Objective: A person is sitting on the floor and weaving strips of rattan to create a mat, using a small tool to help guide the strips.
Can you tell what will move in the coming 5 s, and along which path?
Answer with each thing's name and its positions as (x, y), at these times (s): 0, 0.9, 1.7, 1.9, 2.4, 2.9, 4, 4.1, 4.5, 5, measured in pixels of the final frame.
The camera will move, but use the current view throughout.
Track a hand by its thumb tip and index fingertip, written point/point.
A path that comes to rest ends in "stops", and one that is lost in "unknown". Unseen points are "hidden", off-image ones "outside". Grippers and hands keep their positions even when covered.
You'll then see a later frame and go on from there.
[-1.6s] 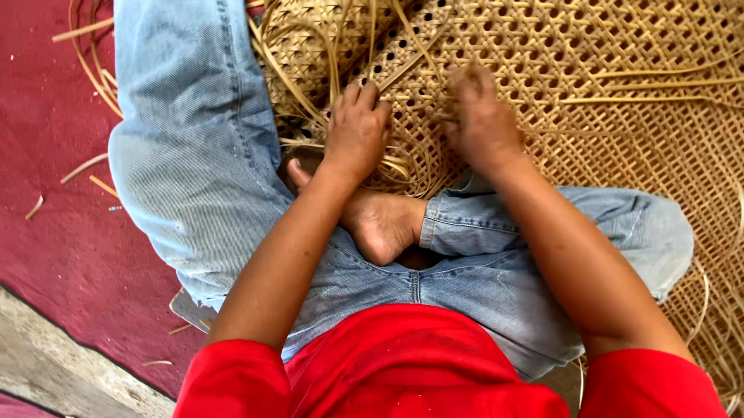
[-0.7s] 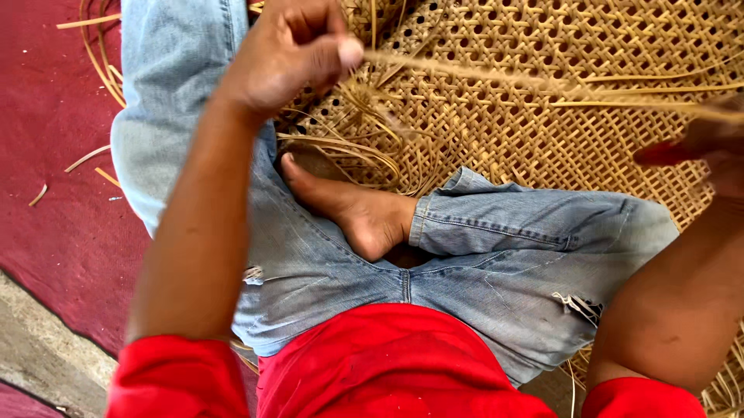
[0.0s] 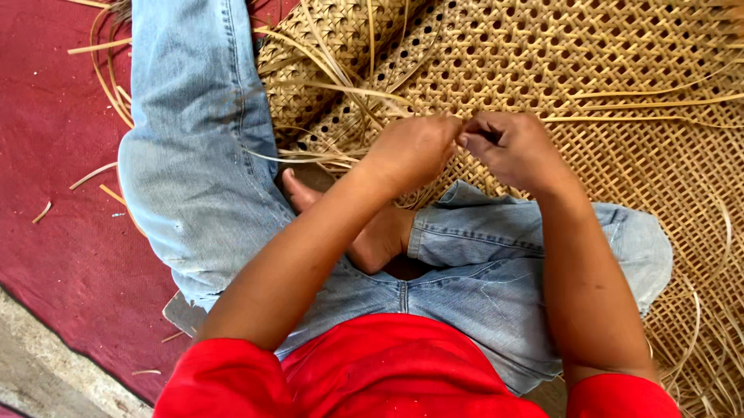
small dark metal weaving tool: (479, 131) (447, 113) (423, 120) (426, 121) (429, 119) (444, 100) (448, 125) stops
long thin rattan strip: (372, 94) (178, 170) (196, 182) (198, 157) (209, 148) (224, 140) (276, 123) (276, 123) (294, 116) (326, 117)
left hand: (445, 142)/(449, 122) (404, 137)/(396, 141) (402, 130)/(397, 138) (405, 131)/(399, 139) (404, 124)/(402, 137) (408, 132)/(405, 135) (413, 140)/(400, 150) (412, 140)/(399, 151) (415, 143)/(404, 154) (422, 141)/(417, 148)
right hand: (471, 140)/(470, 143) (457, 122)/(470, 122) (443, 121)/(446, 118) (443, 123)/(446, 120) (446, 118)/(452, 119) (441, 128)/(450, 115) (465, 131)/(481, 134) (466, 126)/(481, 131) (463, 131)/(474, 138) (459, 128)/(473, 137)

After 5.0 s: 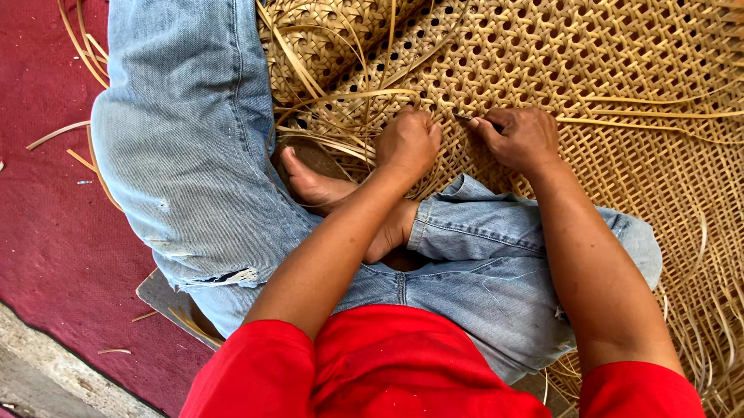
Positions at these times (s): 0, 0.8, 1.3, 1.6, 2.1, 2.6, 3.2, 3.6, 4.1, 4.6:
small dark metal weaving tool: (466, 118) (466, 115) (456, 101) (489, 97) (482, 102) (475, 109) (464, 111) (461, 107) (595, 91) (572, 124)
long thin rattan strip: (337, 96) (374, 106) (384, 85) (387, 98) (555, 115) (452, 101) (439, 101) (438, 102) (517, 113) (501, 139)
left hand: (437, 132)/(431, 140) (446, 124)/(431, 128) (433, 130)/(429, 119) (396, 130)/(394, 120) (465, 88)/(467, 85) (427, 156)/(439, 108) (422, 120)/(430, 105) (427, 118)/(431, 103) (480, 144)/(489, 101) (472, 158)/(432, 153)
right hand: (476, 122)/(489, 132) (481, 120)/(496, 125) (460, 120)/(474, 117) (484, 123)/(491, 124) (703, 90)/outside (493, 121)/(496, 119) (476, 127)/(485, 111) (476, 129)/(487, 125) (560, 113)/(564, 113) (542, 131)/(543, 130)

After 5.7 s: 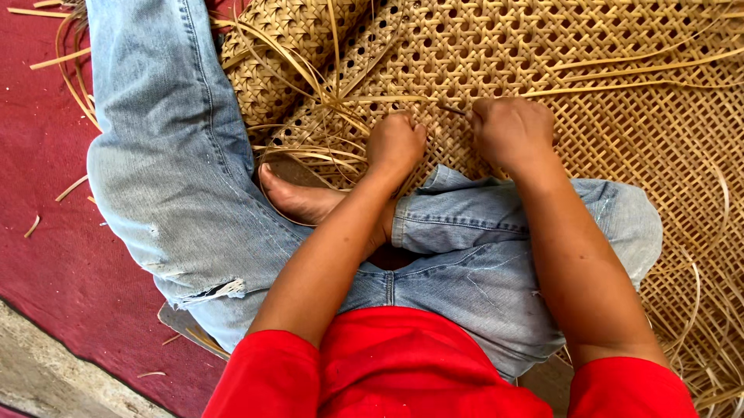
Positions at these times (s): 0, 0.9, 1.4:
small dark metal weaving tool: (455, 110) (450, 108) (474, 87)
long thin rattan strip: (389, 100) (387, 100) (366, 78)
left hand: (423, 135)/(419, 144) (426, 122)/(424, 123) (420, 120)/(419, 117)
right hand: (471, 115)/(482, 123) (463, 115)/(476, 118) (456, 107)/(468, 102)

